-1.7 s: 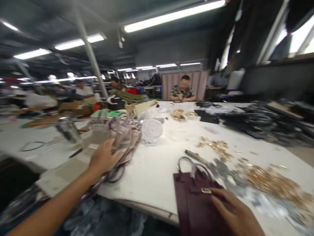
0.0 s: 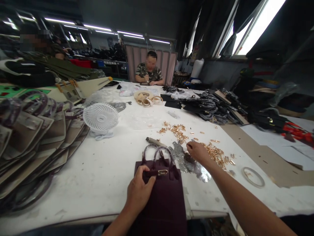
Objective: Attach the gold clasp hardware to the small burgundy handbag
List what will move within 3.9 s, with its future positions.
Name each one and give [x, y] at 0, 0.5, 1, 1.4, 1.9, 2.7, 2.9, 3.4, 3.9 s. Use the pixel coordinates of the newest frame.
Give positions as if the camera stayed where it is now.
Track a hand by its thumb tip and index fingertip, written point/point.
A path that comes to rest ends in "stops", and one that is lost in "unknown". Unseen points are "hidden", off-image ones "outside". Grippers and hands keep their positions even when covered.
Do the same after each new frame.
small burgundy handbag panel: [162, 195] [155, 196] [156, 201] [154, 202] [154, 201] [154, 201] [153, 197] [156, 195] [161, 197]
gold pronged clasp fitting: hidden [155, 176] [151, 182] [148, 178] [147, 177] [147, 172] [147, 171] [148, 172] hidden
left hand: [152, 175]/[148, 172] [145, 169]/[148, 167] [143, 174]/[146, 170] [140, 175]/[145, 170] [140, 172]/[144, 170] [142, 170]/[145, 167] [141, 169]/[143, 166] [142, 167]/[142, 163] [152, 170]/[149, 157]
right hand: [188, 147]/[187, 148] [155, 177]/[156, 175] [152, 182]/[151, 175] [148, 181]/[148, 175] [146, 178]/[147, 178] [149, 172]/[148, 169] [148, 173]/[148, 170] [152, 170]/[155, 170] [198, 157]/[197, 158]

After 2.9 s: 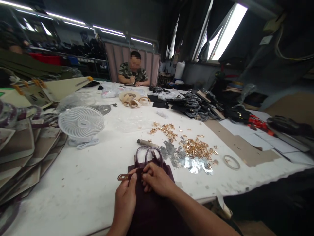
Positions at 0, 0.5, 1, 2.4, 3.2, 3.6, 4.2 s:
small burgundy handbag panel: [150, 200] [155, 194] [164, 194] [162, 199] [162, 208] stops
gold pronged clasp fitting: [142, 174] [144, 174] hidden hidden [145, 194] stops
gold pronged clasp fitting: hidden hidden hidden [175, 171] [175, 182] stops
left hand: [136, 173]/[137, 170] [136, 171]/[135, 167] [148, 172]/[144, 159] [171, 169]/[168, 165] [169, 187]/[165, 182] [170, 185]/[163, 181] [172, 185]/[166, 184]
right hand: [144, 176]/[143, 173] [147, 172]/[150, 172] [188, 152]/[188, 153] [177, 170]/[175, 171] [178, 185]/[173, 179] [179, 187]/[175, 183] [178, 188]/[174, 186]

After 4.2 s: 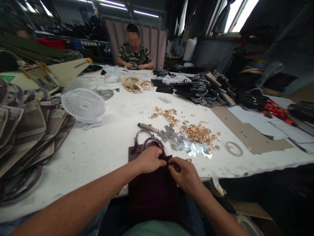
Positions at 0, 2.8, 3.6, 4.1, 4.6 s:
small burgundy handbag panel: [153, 183] [136, 177] stops
gold pronged clasp fitting: [168, 163] [134, 195] hidden hidden [136, 199]
left hand: [165, 164]/[159, 163] [134, 195]/[143, 182] unknown
right hand: [171, 167]/[168, 165] [135, 192]/[133, 186] unknown

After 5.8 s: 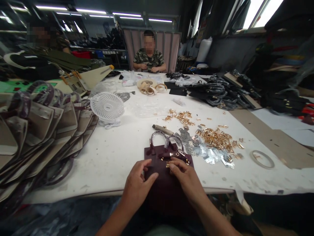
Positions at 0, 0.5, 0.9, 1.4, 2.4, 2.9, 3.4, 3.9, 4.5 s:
small burgundy handbag panel: [167, 180] [165, 176] [170, 171] [166, 168] [166, 165] [167, 164] [167, 166] stops
gold pronged clasp fitting: [168, 165] [164, 161] [181, 149] [174, 150] [174, 149] [172, 149] [173, 151] [175, 151] [175, 149]
left hand: [155, 174]/[151, 161] [167, 159]/[166, 153] [161, 147]/[168, 147] [159, 147]/[171, 151] [159, 147]/[169, 149] stops
right hand: [170, 166]/[168, 167] [166, 162]/[163, 162] [183, 149]/[180, 149] [176, 150]/[171, 149] [176, 150]/[170, 147] [174, 150]/[171, 150] [175, 152]/[172, 150] [176, 152]/[174, 153] [177, 151]/[175, 151]

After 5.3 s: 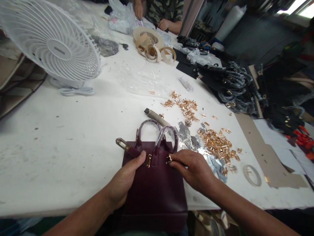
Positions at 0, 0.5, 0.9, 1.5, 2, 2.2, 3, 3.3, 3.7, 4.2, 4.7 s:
gold pronged clasp fitting: [169, 159] [178, 160] [173, 184] [184, 229] outside [185, 211] [183, 166] [182, 166] [183, 162] [176, 155] [175, 154]
left hand: [149, 154]/[159, 152] [153, 155]/[153, 147] [170, 195]/[170, 188] outside outside [157, 205]/[153, 187] [157, 154]/[147, 143] [159, 156]/[161, 149] [150, 147]/[160, 145] [148, 146]/[162, 146] [147, 151]/[158, 149]
right hand: [172, 162]/[167, 158] [178, 165]/[175, 162] [173, 194]/[169, 181] outside/[176, 232] outside [185, 220]/[179, 211] [185, 170]/[180, 164] [184, 170]/[179, 163] [185, 165]/[181, 156] [179, 160]/[174, 153] [176, 157]/[172, 151]

